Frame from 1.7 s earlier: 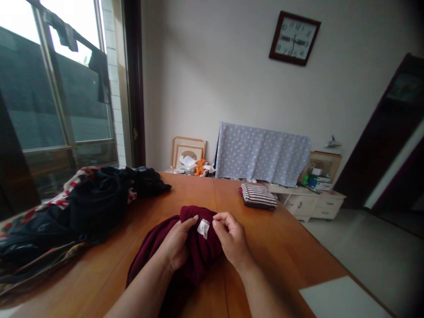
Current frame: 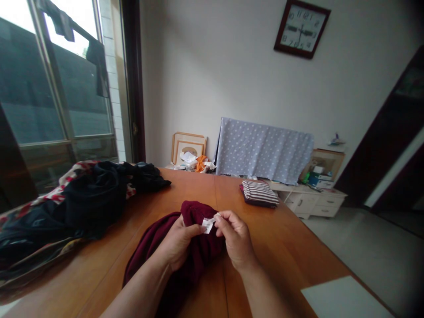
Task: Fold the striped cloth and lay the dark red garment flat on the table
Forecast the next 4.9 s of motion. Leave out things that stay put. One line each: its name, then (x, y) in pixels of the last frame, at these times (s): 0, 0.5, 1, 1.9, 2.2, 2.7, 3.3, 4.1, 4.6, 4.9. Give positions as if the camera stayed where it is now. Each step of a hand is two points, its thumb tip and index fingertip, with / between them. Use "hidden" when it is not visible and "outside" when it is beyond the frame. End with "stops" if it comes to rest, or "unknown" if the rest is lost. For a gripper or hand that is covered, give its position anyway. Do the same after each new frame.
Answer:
dark red garment: (184, 244) (185, 244) (186, 244) (186, 245) (186, 245) (185, 246) (173, 252) stops
left hand: (208, 229)/(206, 219) (209, 231)/(208, 220) (208, 232)/(208, 221) (208, 233)/(208, 223) (208, 233)/(209, 222) (208, 225)/(206, 219) (214, 229)/(213, 216) (214, 229)/(214, 234) stops

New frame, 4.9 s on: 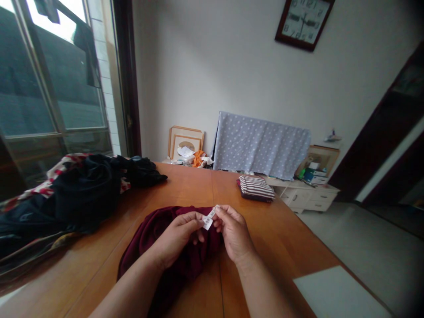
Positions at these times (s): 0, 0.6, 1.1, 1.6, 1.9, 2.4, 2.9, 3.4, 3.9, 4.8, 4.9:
left hand: (206, 221)/(207, 228) (205, 220)/(206, 228) (204, 223)/(207, 226) (205, 223)/(205, 224) (205, 223)/(205, 224) (206, 221)/(206, 221) (203, 217)/(201, 225) (203, 219)/(204, 225) (205, 221)/(205, 226) (201, 218)/(200, 217) (201, 219)/(201, 218)

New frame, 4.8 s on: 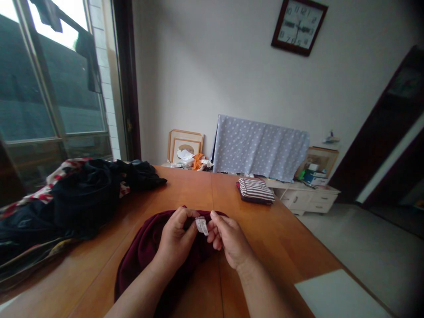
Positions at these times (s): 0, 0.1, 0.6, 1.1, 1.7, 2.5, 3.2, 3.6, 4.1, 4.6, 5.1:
small white clothing label: (201, 225) (203, 226) (209, 216) (202, 222) (199, 224) (201, 225) (201, 225) (200, 226) (200, 228) stops
left hand: (200, 223)/(200, 221) (200, 223)/(200, 222) (199, 221)/(197, 222) (197, 215)/(205, 225) (201, 221)/(196, 231) (201, 221)/(195, 232) (202, 221)/(199, 231) (203, 222)/(199, 231) (206, 226)/(202, 232) stops
right hand: (214, 212)/(206, 229) (211, 215)/(206, 230) (212, 215)/(210, 220) (205, 221)/(203, 225) (201, 224)/(202, 231) (206, 223)/(207, 233) (207, 222)/(208, 233) (208, 223)/(207, 222) (208, 226)/(203, 227) (211, 224)/(208, 230) (208, 223)/(207, 229)

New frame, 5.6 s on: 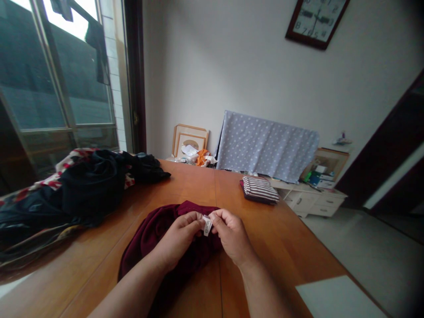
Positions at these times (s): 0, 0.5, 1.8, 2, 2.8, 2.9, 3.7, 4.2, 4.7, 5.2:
small white clothing label: (207, 225) (205, 223) (208, 222) (208, 222) (208, 214) (208, 214) (209, 215) (208, 214) (207, 215) (208, 218)
left hand: (206, 220)/(205, 228) (205, 222)/(202, 227) (209, 227)/(206, 229) (208, 226)/(206, 229) (203, 214)/(196, 227) (203, 213)/(197, 227) (205, 217)/(202, 225) stops
right hand: (213, 215)/(210, 221) (209, 221)/(207, 218) (214, 214)/(213, 224) (214, 213)/(213, 224) (205, 225)/(205, 220) (205, 224)/(206, 223) (214, 214)/(213, 227) (213, 217)/(211, 219) (209, 222)/(209, 212) (211, 217)/(208, 215)

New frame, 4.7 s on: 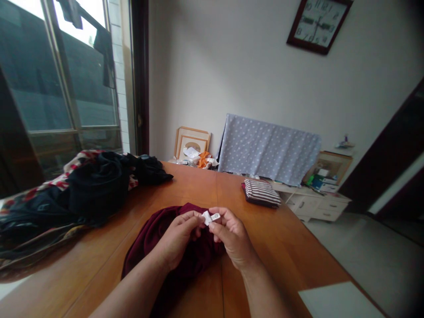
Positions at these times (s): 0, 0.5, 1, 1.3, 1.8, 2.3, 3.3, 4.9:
small white clothing label: (210, 217) (210, 220) (210, 220) (210, 221) (211, 221) (210, 221) (203, 225) (199, 221)
left hand: (204, 218)/(203, 227) (206, 220)/(205, 228) (206, 219)/(205, 228) (207, 220)/(205, 229) (207, 220)/(205, 229) (205, 221)/(204, 228) (206, 218)/(205, 228) (204, 218)/(202, 217)
right hand: (211, 224)/(211, 214) (213, 220)/(210, 217) (212, 222)/(209, 219) (212, 219)/(210, 220) (211, 221)/(209, 220) (213, 219)/(210, 219) (216, 218)/(212, 226) (218, 218)/(218, 219)

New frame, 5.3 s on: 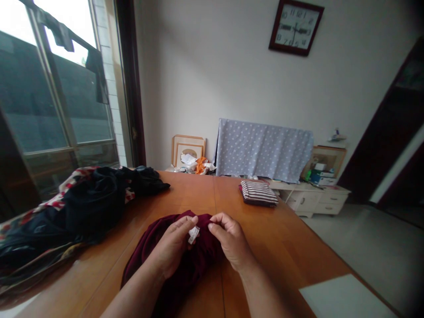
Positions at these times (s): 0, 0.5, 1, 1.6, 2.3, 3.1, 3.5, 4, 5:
small white clothing label: (193, 234) (199, 234) (199, 233) (199, 230) (198, 228) (199, 230) stops
left hand: (197, 221)/(196, 229) (202, 228)/(196, 233) (201, 227)/(197, 233) (202, 228)/(200, 232) (201, 228)/(199, 233) (201, 228)/(199, 234) (202, 228)/(199, 233) (203, 228)/(201, 234) (199, 225)/(199, 232)

